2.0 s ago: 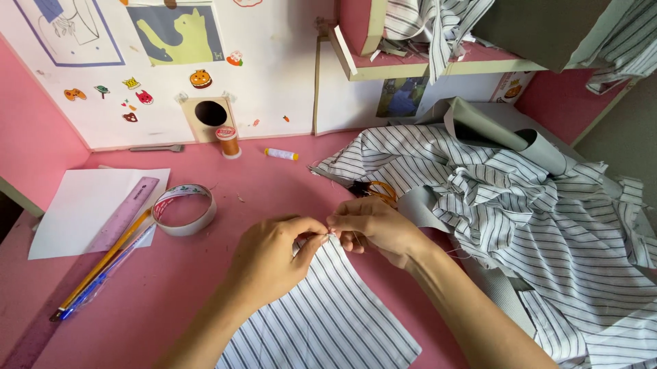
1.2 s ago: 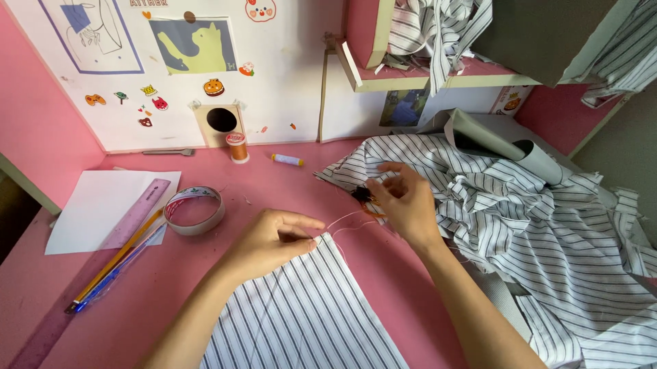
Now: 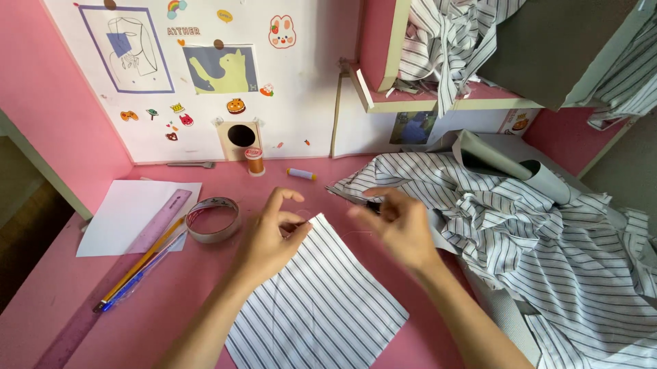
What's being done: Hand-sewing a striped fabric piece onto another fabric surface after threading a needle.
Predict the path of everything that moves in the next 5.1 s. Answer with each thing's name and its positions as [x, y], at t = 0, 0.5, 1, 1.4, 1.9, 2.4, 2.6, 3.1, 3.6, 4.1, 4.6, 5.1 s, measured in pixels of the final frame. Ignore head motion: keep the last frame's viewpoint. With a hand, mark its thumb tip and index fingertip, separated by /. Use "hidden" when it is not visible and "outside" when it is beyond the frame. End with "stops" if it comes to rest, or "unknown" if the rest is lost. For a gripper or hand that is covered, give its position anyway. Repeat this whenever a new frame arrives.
striped fabric pocket piece: [310, 304] [315, 316] [308, 319] [302, 313] [310, 307] [299, 294] [301, 293] [301, 287] [328, 301] [334, 310] [348, 304] [344, 293]
sewing needle with pale thread: [374, 205] [369, 220] [427, 184] [463, 175] [357, 226] [394, 202] [396, 201] [375, 226] [355, 228] [350, 228] [372, 268] [368, 244]
left hand: [309, 229]/[303, 202] [317, 237]/[314, 208] [308, 242]/[303, 213] [300, 239]/[296, 208] [310, 231]/[310, 200] [289, 218]/[282, 194] [289, 216]/[280, 195] [287, 207]/[290, 196] [326, 226]/[325, 215] [343, 227]/[348, 222] [370, 267]/[372, 269] [365, 243]/[366, 241]
right hand: [354, 212]/[364, 198] [345, 233]/[349, 218] [431, 173]/[426, 178] [464, 168]/[464, 171] [347, 233]/[357, 245] [391, 196]/[422, 212] [394, 194]/[426, 212] [370, 231]/[403, 235] [352, 236]/[348, 217] [350, 234]/[338, 237] [359, 213]/[355, 227] [367, 211]/[360, 215]

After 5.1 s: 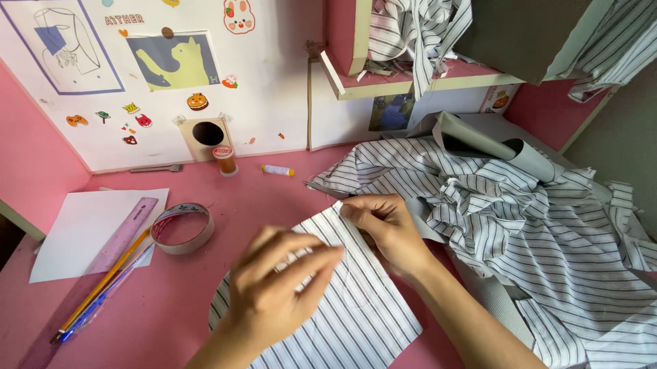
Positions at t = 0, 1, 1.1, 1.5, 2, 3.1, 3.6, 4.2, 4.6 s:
striped fabric pocket piece: [323, 302] [317, 316] [315, 315] [306, 305] [293, 298] [294, 293] [310, 310] [320, 317] [319, 317]
sewing needle with pale thread: [341, 252] [321, 229] [326, 228] [328, 228] [341, 210] [284, 285] [343, 202] [311, 236] [312, 234]
left hand: [337, 252]/[338, 250] [312, 233]/[310, 230] [308, 231]/[308, 230] [291, 220]/[293, 215] [272, 213]/[273, 208] [266, 209]/[270, 204] [295, 225]/[299, 216] [311, 246]/[309, 230] [308, 241]/[307, 230]
right hand: [343, 210]/[335, 215] [329, 235]/[326, 228] [333, 233]/[331, 226] [333, 234]/[333, 231] [343, 208]/[351, 222] [288, 287]/[290, 292] [348, 218]/[344, 196] [315, 233]/[314, 235] [318, 233]/[316, 235]

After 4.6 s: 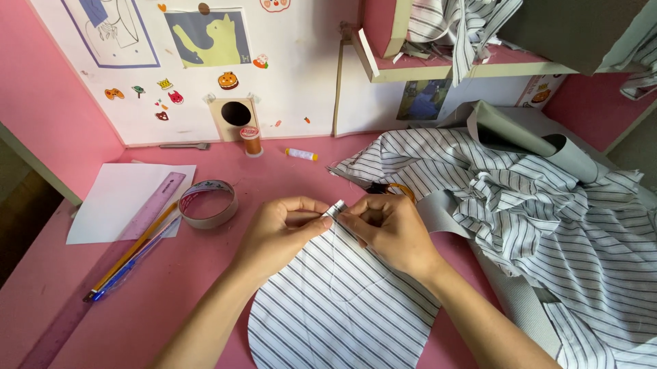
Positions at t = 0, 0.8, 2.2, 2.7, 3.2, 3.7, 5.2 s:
striped fabric pocket piece: [339, 299] [339, 300] [333, 295] [331, 312] [303, 327] [294, 332] [293, 339]
sewing needle with pale thread: [337, 216] [336, 217] [336, 213] [358, 207] [403, 195] [364, 227] [381, 194]
left hand: [332, 223]/[331, 213] [330, 224]/[331, 214] [318, 210]/[322, 206] [331, 235]/[337, 227] [324, 248]/[313, 223] [335, 259]/[333, 234] [335, 268]/[337, 238]
right hand: [343, 216]/[340, 218] [343, 217]/[341, 221] [340, 215]/[332, 231] [354, 201]/[352, 221] [426, 163]/[424, 173] [362, 227]/[348, 237] [380, 184]/[386, 194]

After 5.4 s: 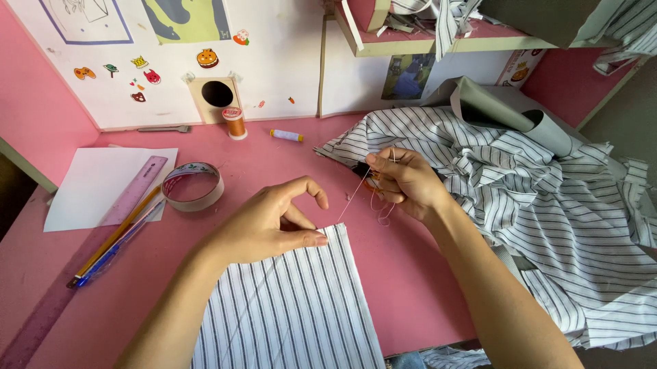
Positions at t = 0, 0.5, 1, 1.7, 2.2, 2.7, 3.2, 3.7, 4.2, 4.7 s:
striped fabric pocket piece: [284, 311] [306, 302] [305, 288] [315, 282] [318, 283] [318, 281] [319, 278] [308, 247] [299, 237] [303, 234]
sewing needle with pale thread: [370, 166] [382, 160] [336, 189] [321, 197] [322, 196] [321, 195] [321, 191] [331, 182] [332, 191] [343, 178]
left hand: [319, 240]/[321, 214] [313, 227]/[313, 220] [309, 206]/[307, 202] [315, 200]/[313, 192] [314, 199]/[313, 191] [315, 198]/[314, 190] [311, 196]/[317, 195] [301, 170]/[311, 176] [318, 188]/[315, 188] [303, 181]/[309, 186]
right hand: [366, 156]/[376, 166] [380, 150]/[384, 163] [341, 189]/[331, 194] [326, 198]/[326, 204] [330, 197]/[327, 203] [330, 195]/[326, 201] [330, 191]/[329, 198] [331, 183]/[329, 190] [331, 187]/[320, 191] [348, 177]/[355, 185]

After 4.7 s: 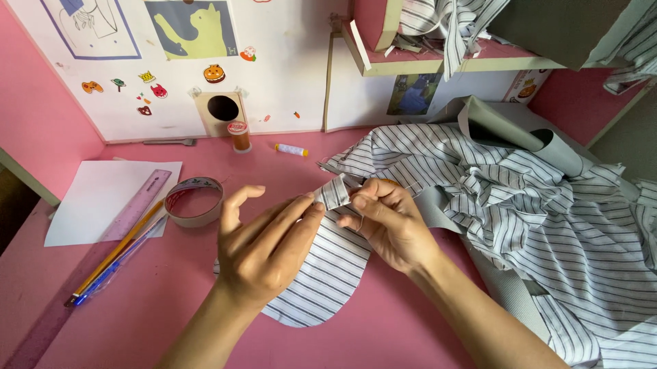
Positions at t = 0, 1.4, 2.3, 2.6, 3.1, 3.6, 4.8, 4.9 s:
striped fabric pocket piece: [310, 261] [313, 270] [316, 272] [311, 295] [273, 316] [291, 316] [309, 306] [314, 312]
sewing needle with pale thread: [351, 201] [342, 213] [350, 208] [343, 201] [410, 173] [392, 190] [386, 185] [341, 218]
left hand: [312, 208]/[317, 213] [325, 223]/[330, 223] [317, 215]/[333, 220] [317, 214]/[322, 210] [299, 220]/[308, 221] [309, 226]/[308, 225] [306, 227]/[306, 220] [321, 230]/[315, 223]
right hand: [356, 200]/[363, 208] [352, 212]/[352, 208] [349, 202]/[350, 215] [349, 209]/[347, 209] [444, 145]/[441, 158] [387, 172]/[397, 156] [368, 175]/[392, 196] [326, 222]/[343, 211]

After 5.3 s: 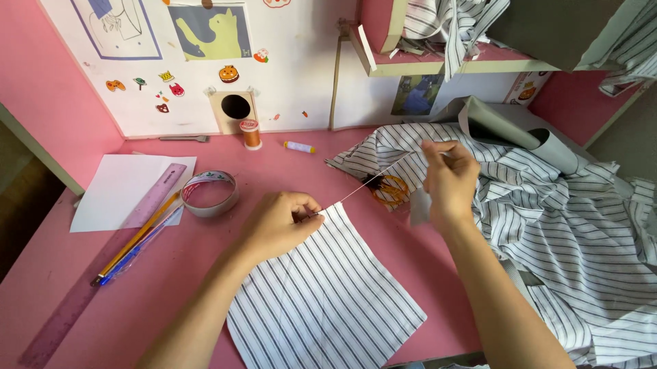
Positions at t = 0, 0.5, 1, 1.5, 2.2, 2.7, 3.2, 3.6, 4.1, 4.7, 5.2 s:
striped fabric pocket piece: [318, 297] [307, 314] [315, 299] [323, 290] [326, 285] [326, 284] [329, 286] [334, 295] [331, 288] [303, 308] [297, 310]
sewing needle with pale thread: [421, 152] [491, 158] [415, 175] [336, 212] [336, 214] [336, 213] [335, 212] [337, 214] [337, 208] [387, 189] [371, 198]
left hand: [320, 218]/[318, 220] [317, 241]/[318, 242] [320, 218]/[318, 213] [328, 208]/[329, 204] [330, 208]/[331, 203] [331, 208]/[332, 203] [334, 210]/[330, 205] [334, 218]/[337, 212] [328, 209]/[331, 208] [337, 245]/[342, 250] [338, 250]/[334, 251]
right hand: [428, 143]/[425, 151] [512, 145]/[510, 153] [414, 167]/[411, 141] [342, 214]/[336, 225] [341, 214]/[337, 228] [340, 213]/[338, 228] [339, 210]/[337, 226] [344, 212]/[342, 227] [340, 213]/[334, 230] [404, 155]/[403, 160] [373, 191]/[363, 196]

